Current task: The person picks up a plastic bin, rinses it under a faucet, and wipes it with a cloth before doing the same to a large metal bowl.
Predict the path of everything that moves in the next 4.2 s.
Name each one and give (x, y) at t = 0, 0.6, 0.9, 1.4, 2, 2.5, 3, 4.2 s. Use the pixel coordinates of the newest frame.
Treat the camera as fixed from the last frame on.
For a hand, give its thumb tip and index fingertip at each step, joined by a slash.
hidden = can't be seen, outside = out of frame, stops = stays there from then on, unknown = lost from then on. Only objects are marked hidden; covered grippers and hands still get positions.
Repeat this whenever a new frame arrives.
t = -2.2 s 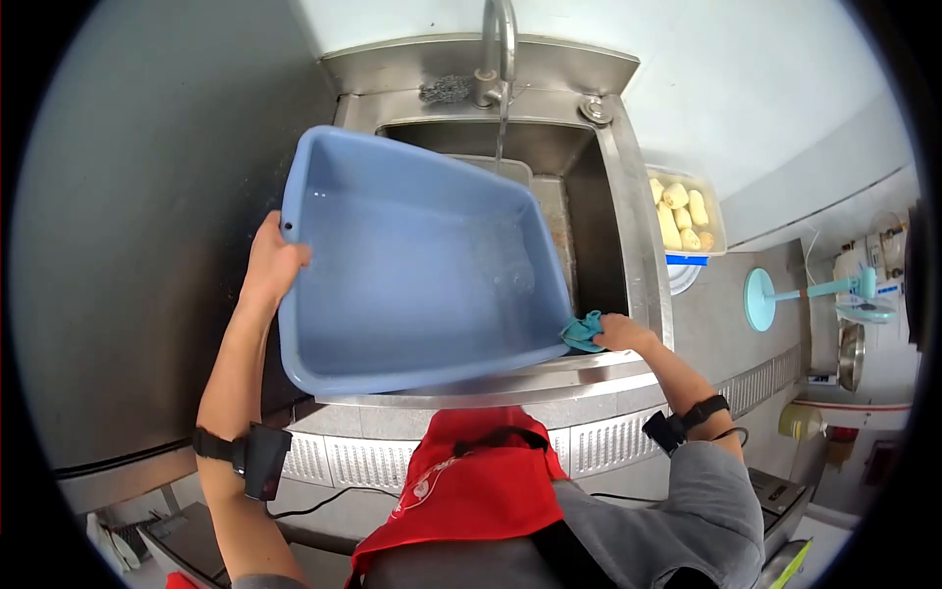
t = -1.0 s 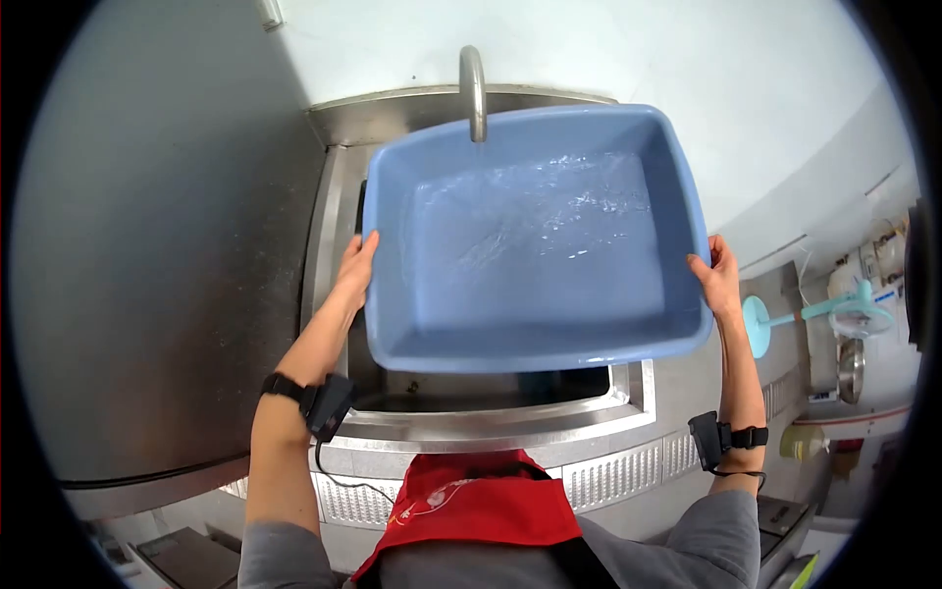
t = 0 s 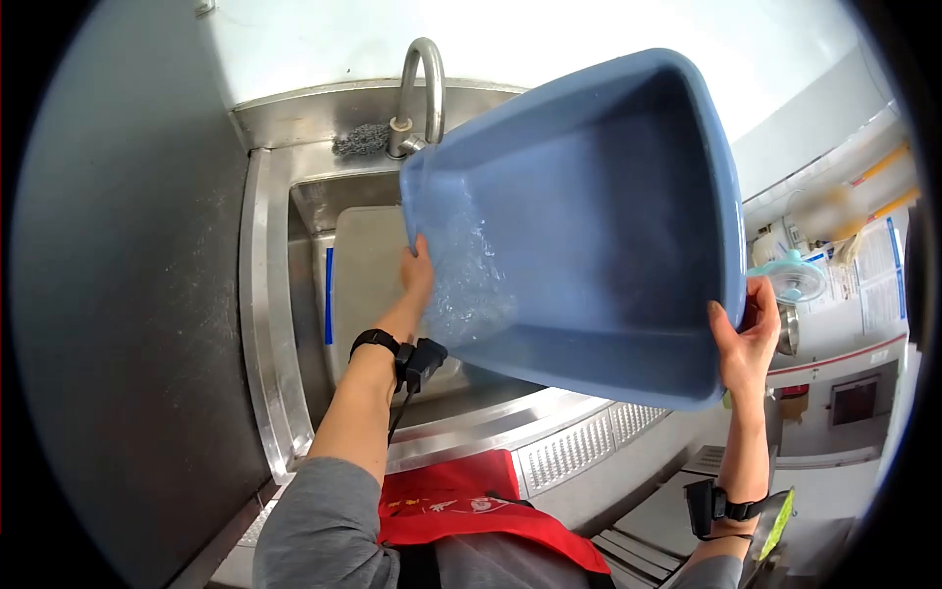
blue plastic bin: (586, 239) (613, 245) (546, 271) (444, 265) (553, 346) (442, 320) (341, 331) (323, 287)
teal cloth: hidden (485, 367) (485, 367) (485, 367) (485, 367) (485, 367) (486, 366) (414, 304)
left hand: (425, 236)/(415, 245) (474, 262)/(456, 266) (437, 316)/(431, 322) (339, 317)/(336, 320) (456, 337)/(503, 293) (283, 345)/(264, 319) (206, 334)/(194, 337) (224, 322)/(215, 308)
right hand: (716, 303)/(734, 296) (751, 365)/(772, 366) (686, 375)/(711, 368) (600, 267)/(618, 252) (563, 278)/(570, 271) (532, 281)/(530, 263) (493, 363)/(484, 355) (425, 282)/(429, 279)

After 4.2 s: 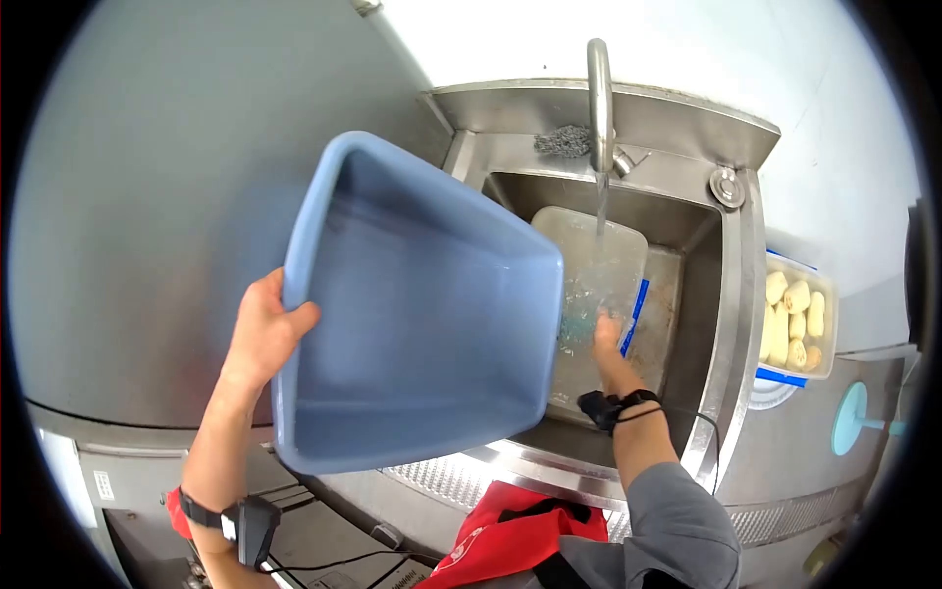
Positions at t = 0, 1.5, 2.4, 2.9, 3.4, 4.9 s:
blue plastic bin: (415, 306) (395, 332) (446, 494) (749, 585) outside hidden
teal cloth: (578, 325) (549, 348) (568, 529) outside hidden hidden
left hand: (311, 311)/(312, 297) (281, 372)/(279, 359) (258, 580)/(232, 574) outside outside (854, 494)/(852, 494)
right hand: (601, 306)/(609, 304) (555, 375)/(559, 360) (622, 447)/(636, 416) (757, 571)/(782, 547) outside unknown

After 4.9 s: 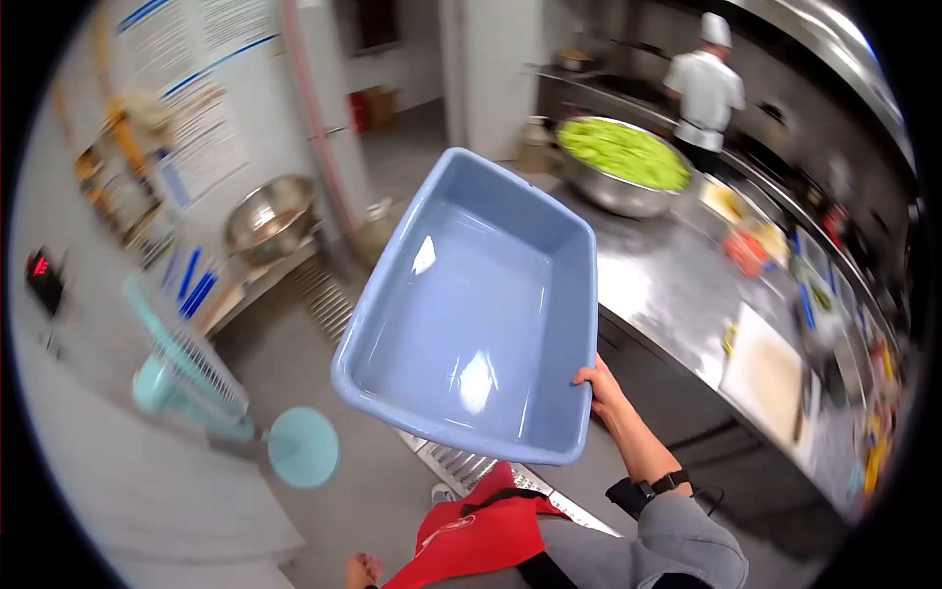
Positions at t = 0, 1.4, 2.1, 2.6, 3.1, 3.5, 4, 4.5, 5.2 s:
blue plastic bin: (474, 309) (673, 273) (673, 273) (673, 273) (673, 273) (673, 273) (673, 273) (673, 273) hidden
large metal bowl: (272, 221) (272, 221) (278, 222) (282, 226) (286, 235) (339, 363) (507, 516) (692, 559) hidden
left hand: (361, 554)/(365, 554) (292, 306)/(294, 311) (257, 230)/(256, 244) (261, 234)/(260, 242) (291, 262)/(291, 269) (403, 359)/(404, 371) (617, 404)/(620, 417) (790, 430)/(792, 427) unknown
right hand: (577, 380)/(573, 349) (442, 246)/(441, 252) (304, 168)/(309, 164) (302, 174)/(305, 175) (279, 184)/(282, 182) (291, 277)/(292, 268) (368, 469)/(370, 475) outside unknown

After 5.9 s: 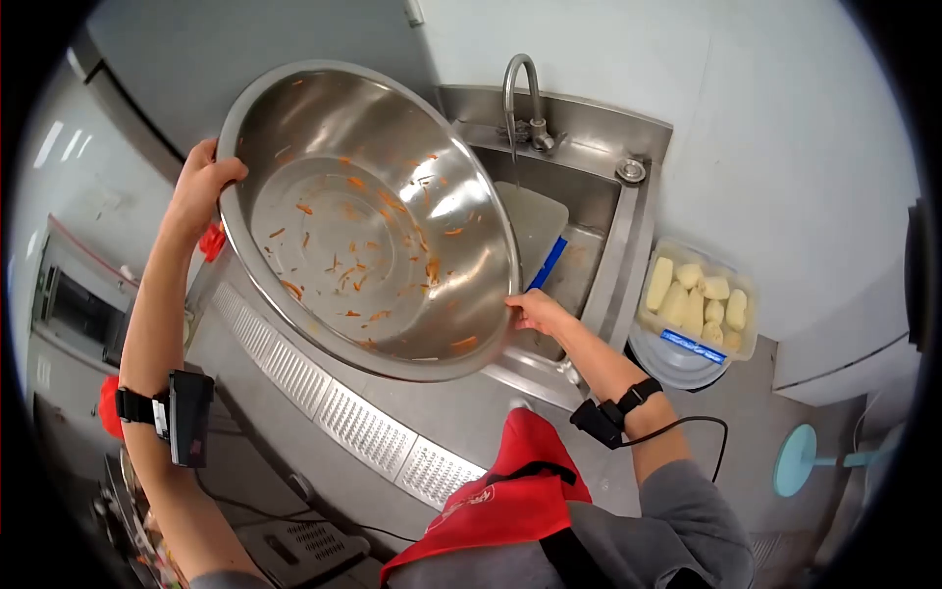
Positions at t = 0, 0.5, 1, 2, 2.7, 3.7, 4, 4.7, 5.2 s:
teal cloth: hidden hidden hidden (493, 217) (503, 258) (481, 281) (492, 283) (481, 281) (482, 296)
large metal bowl: (368, 221) (407, 180) (401, 149) (397, 172) (425, 201) (412, 201) (423, 205) (411, 197) (426, 204)
left hand: (240, 167)/(242, 152) (345, 126)/(350, 111) (337, 125)/(341, 122) (340, 145)/(345, 142) (344, 167)/(347, 165) (333, 150)/(331, 158) (339, 227)/(339, 225) (324, 158)/(325, 164) (348, 244)/(354, 241)
right hand: (505, 297)/(500, 303) (480, 294)/(481, 297) (498, 291)/(502, 284) (499, 192)/(495, 194) (536, 263)/(534, 253) (515, 287)/(524, 270) (513, 299)/(548, 274) (510, 282)/(540, 276) (497, 298)/(522, 303)

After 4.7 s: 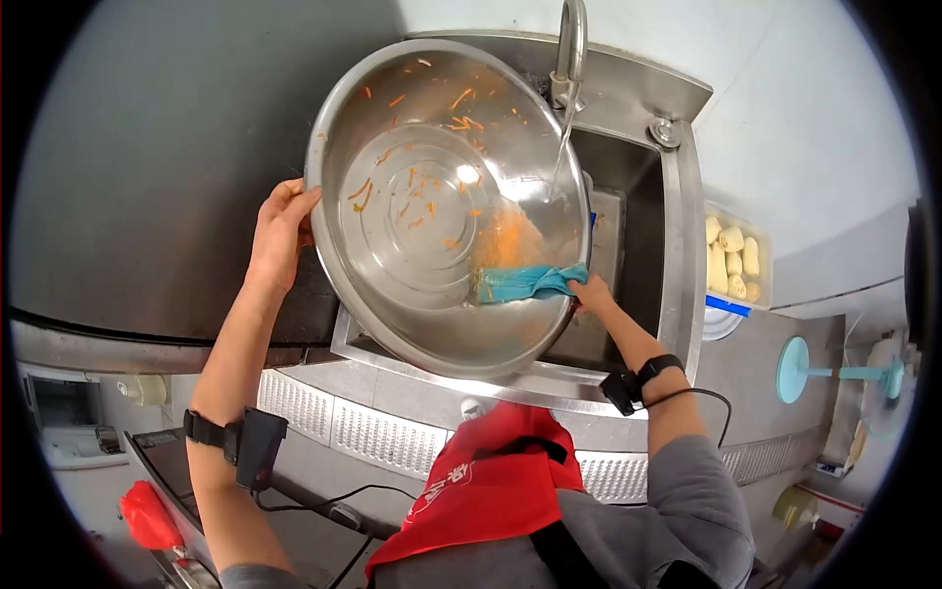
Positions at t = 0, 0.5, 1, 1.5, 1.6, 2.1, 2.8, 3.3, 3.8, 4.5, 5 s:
teal cloth: (527, 283) (543, 308) (527, 295) (549, 270) (544, 269) (529, 288) (562, 300) (540, 293) (560, 288) (590, 174) (563, 179)
large metal bowl: (447, 208) (468, 214) (465, 208) (469, 208) (464, 205) (493, 198) (539, 181) (481, 186) (479, 203) (491, 167) (485, 130)
left hand: (314, 188)/(316, 194) (393, 317)/(395, 302) (374, 285)/(366, 272) (346, 181)/(346, 198) (345, 161)/(343, 170) (480, 26)/(472, 35) outside (485, 25)/(473, 28) (470, 76)/(447, 73) (413, 105)/(387, 80) (423, 95)/(392, 71)
right hand: (567, 282)/(592, 266) (568, 311)/(588, 306) (558, 313)/(584, 310) (586, 270)/(609, 259) (576, 272)/(595, 267) (563, 314)/(567, 309) (550, 315)/(541, 312) (528, 311)/(528, 318) (558, 331)/(561, 315) (599, 154)/(597, 150) (569, 204)/(571, 201)

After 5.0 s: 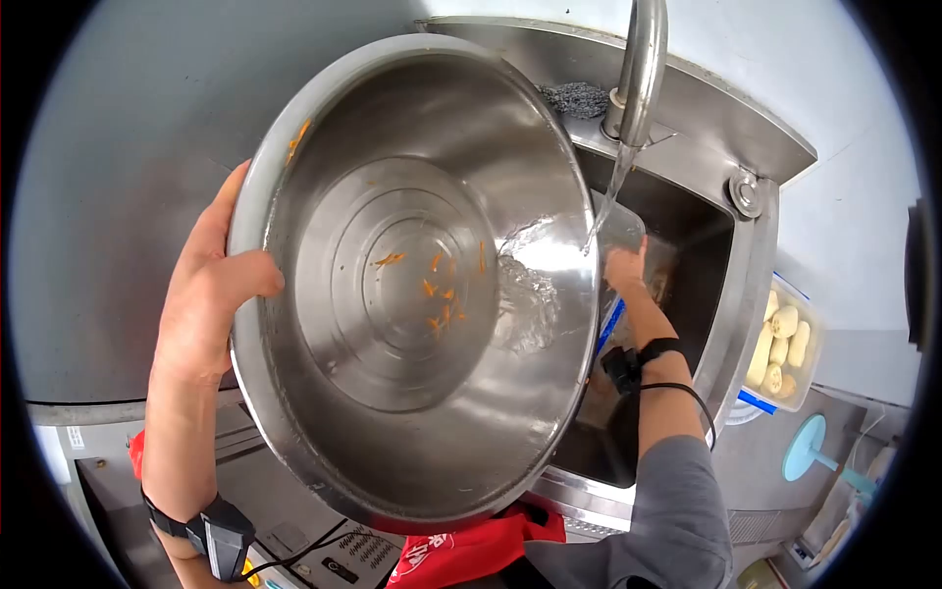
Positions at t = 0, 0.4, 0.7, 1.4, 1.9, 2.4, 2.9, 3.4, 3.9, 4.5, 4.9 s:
teal cloth: (597, 253) (567, 254) (505, 285) (444, 258) (553, 246) (317, 257) (551, 343) (612, 230) (554, 255) (430, 419) (359, 323)
large metal bowl: (414, 283) (400, 320) (385, 327) (373, 332) (382, 320) (417, 306) (438, 317) (437, 269) (386, 304) (385, 323) (398, 329)
left hand: (272, 273)/(282, 167) (263, 275)/(283, 170) (265, 275)/(275, 177) (261, 275)/(273, 171) (264, 272)/(276, 167) (261, 271)/(281, 169) (260, 277)/(277, 165) (271, 272)/(275, 163) (259, 268)/(277, 176) (254, 265)/(275, 181) (266, 361)/(262, 236)
right hand: (610, 257)/(613, 252) (572, 242)/(576, 223) (516, 312)/(514, 278) (454, 276)/(458, 243) (555, 242)/(565, 236) (316, 265)/(306, 248) (563, 347)/(553, 329) (614, 248)/(607, 236) (555, 256)/(562, 240) (452, 428)/(434, 420) (386, 352)/(364, 311)

